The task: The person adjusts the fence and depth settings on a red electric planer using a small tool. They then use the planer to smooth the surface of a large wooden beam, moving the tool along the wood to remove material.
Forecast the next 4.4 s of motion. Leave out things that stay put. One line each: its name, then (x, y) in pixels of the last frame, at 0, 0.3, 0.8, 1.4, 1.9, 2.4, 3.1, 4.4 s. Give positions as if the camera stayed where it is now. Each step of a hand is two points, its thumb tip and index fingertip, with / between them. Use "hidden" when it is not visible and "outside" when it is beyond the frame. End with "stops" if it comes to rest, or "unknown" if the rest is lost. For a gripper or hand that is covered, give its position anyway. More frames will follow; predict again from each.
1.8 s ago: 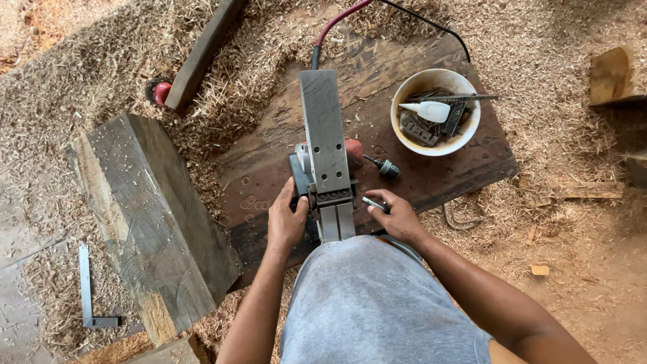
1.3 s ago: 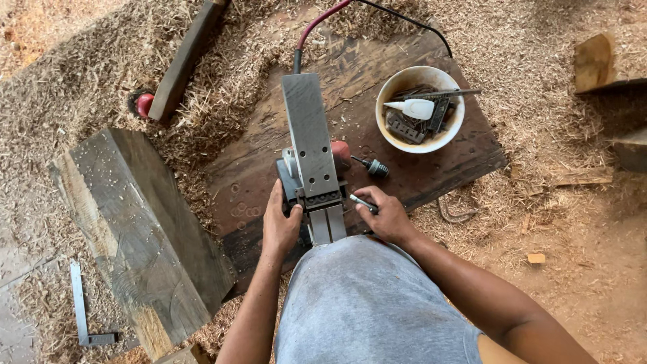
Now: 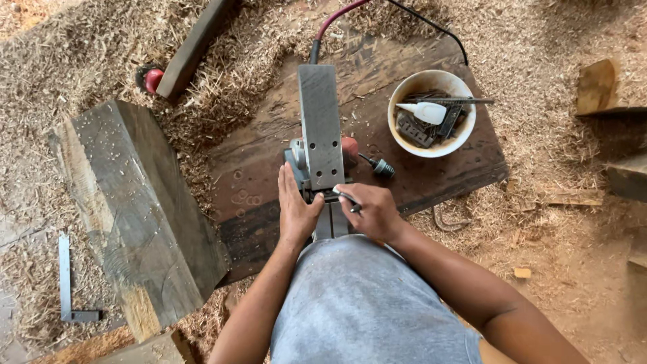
red electric planer: (321, 157) (319, 155) (304, 164) stops
small T-handle socket wrench: (349, 199) (339, 197) (367, 198) (358, 197) (348, 191) (381, 182) (335, 175) (359, 206)
left hand: (319, 197)/(282, 166) (318, 195)/(281, 164) (216, 246)/(176, 222) (189, 330)/(186, 325) (146, 326)/(145, 316) (83, 339)/(81, 324) (152, 296)/(148, 278) (285, 198)/(268, 172)
right hand: (340, 200)/(336, 188) (337, 202)/(333, 190) (364, 217)/(361, 204) (365, 217)/(355, 203) (353, 220)/(347, 204) (387, 203)/(379, 184) (335, 195)/(331, 180) (354, 206)/(354, 206)

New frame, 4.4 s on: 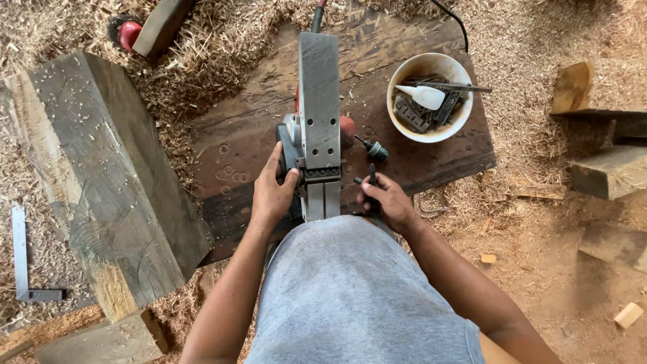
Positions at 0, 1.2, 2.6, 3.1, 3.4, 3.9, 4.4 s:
red electric planer: (318, 136) (329, 134) (329, 137) (323, 133) (321, 135) (321, 131) (332, 132)
small T-handle socket wrench: (370, 185) (371, 180) (362, 183) (354, 181) (338, 180) (340, 181) (390, 175)
left hand: (295, 171)/(278, 143) (296, 177)/(282, 147) (296, 177)/(282, 148) (314, 179)/(276, 145) (317, 177)/(276, 144) stops
right hand: (365, 185)/(364, 185) (369, 181)/(359, 170) (356, 183)/(348, 172) (349, 185)/(346, 170) (337, 183)/(334, 168) (336, 185)/(334, 171) (383, 176)/(379, 163)

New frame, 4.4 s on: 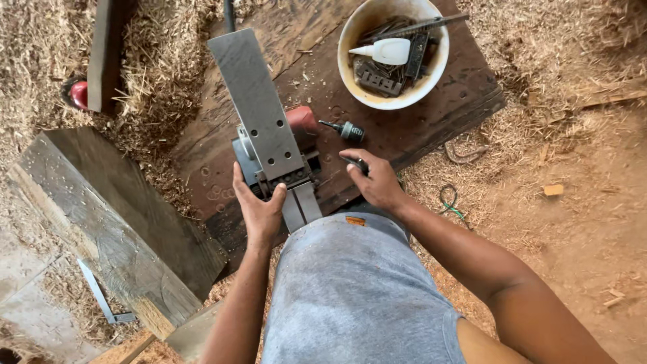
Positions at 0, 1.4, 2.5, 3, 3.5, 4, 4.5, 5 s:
red electric planer: (271, 142) (268, 144) (276, 142) (266, 143) (264, 138) (257, 135) (250, 136) (259, 133)
small T-handle socket wrench: (358, 164) (334, 183) (345, 174) (327, 178) (304, 168) (301, 172) (293, 152) (298, 156)
left hand: (282, 186)/(232, 163) (255, 197)/(239, 175) (256, 185)/(243, 171) (284, 183)/(228, 171) (287, 179)/(233, 168) (288, 176)/(235, 169) (289, 175)/(236, 170) (294, 174)/(245, 160)
right hand: (349, 168)/(343, 154) (330, 192)/(309, 172) (339, 185)/(322, 157) (322, 186)/(315, 169) (304, 166)/(295, 162) (298, 168)/(293, 171) (299, 167)/(292, 150) (292, 159)/(303, 150)

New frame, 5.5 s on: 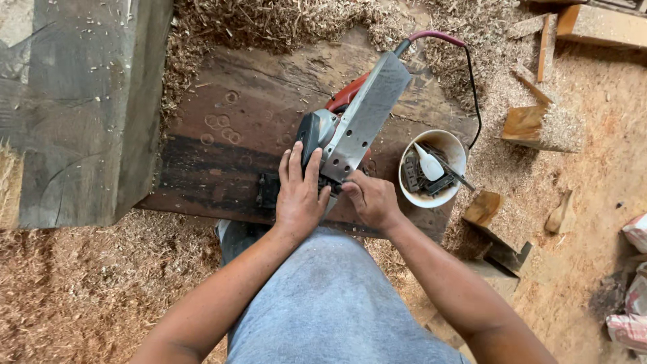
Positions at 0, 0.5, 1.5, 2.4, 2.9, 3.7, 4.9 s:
small T-handle socket wrench: (347, 185) (356, 181) (331, 186) (344, 197) (342, 197) (329, 197) (321, 182)
left hand: (329, 190)/(317, 148) (323, 188)/(310, 144) (315, 184)/(302, 143) (309, 177)/(307, 147) (311, 176)/(316, 143) (308, 178)/(321, 156) (305, 177)/(318, 155)
right hand: (344, 184)/(348, 182) (344, 191)/(349, 174) (336, 188)/(326, 179) (351, 189)/(331, 188) (342, 196)/(338, 187) (320, 205)/(328, 183) (317, 218)/(332, 195)

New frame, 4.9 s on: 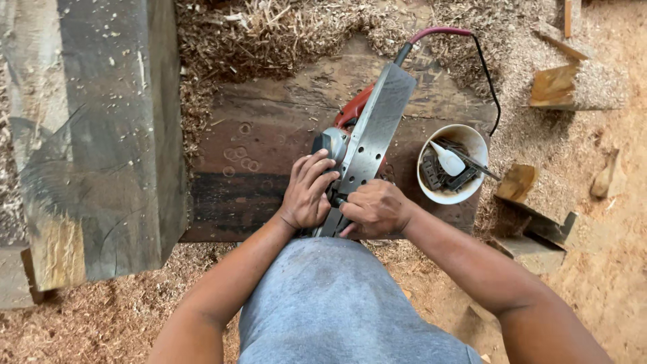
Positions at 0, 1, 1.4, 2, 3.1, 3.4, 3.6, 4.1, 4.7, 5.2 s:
small T-handle socket wrench: (341, 202) (367, 210) (360, 219) (362, 214) (361, 225) (360, 224) (358, 223) (371, 219) (367, 226) (364, 227)
right hand: (342, 237)/(354, 213) (370, 216)/(363, 207) (367, 214)/(354, 212) (357, 215)/(360, 201) (354, 215)/(360, 216) (348, 208)/(358, 212) (348, 206)/(357, 210) (363, 210)/(362, 204) (366, 221)/(362, 219) (363, 221)/(363, 221)

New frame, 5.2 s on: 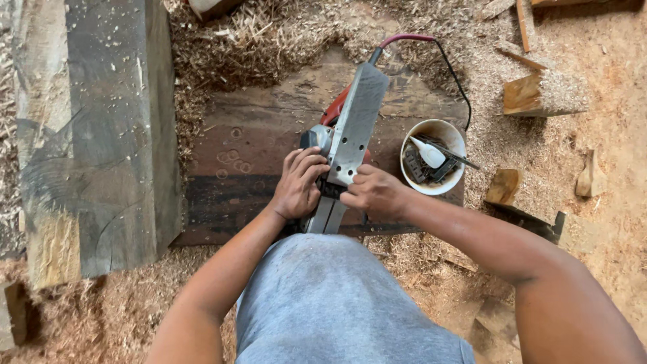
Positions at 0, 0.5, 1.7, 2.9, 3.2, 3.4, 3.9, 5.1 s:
red electric planer: (346, 152) (345, 151) (339, 157) (339, 157) (339, 157) (339, 157) (321, 155) (349, 183)
small T-handle socket wrench: (359, 205) (357, 204) (410, 172) hidden hidden hidden hidden hidden
drill chuck with shank: hidden hidden (372, 183) (416, 178) (437, 169) (410, 178) stops
black blade-setting block: hidden hidden (292, 209) (401, 156) (401, 147) stops
left hand: (315, 185)/(327, 164) (316, 185)/(323, 164) (280, 187)/(282, 164) (431, 174)/(435, 139) (433, 177)/(442, 146) (339, 206)/(339, 193) (273, 216)/(295, 208) (334, 139)/(342, 111)
right hand: (358, 200)/(358, 199) (353, 195)/(356, 191) (402, 192)/(398, 179) (445, 190)/(454, 174) (467, 171)/(476, 156) (429, 126)/(430, 106) (307, 105)/(301, 98) (361, 231)/(360, 219)

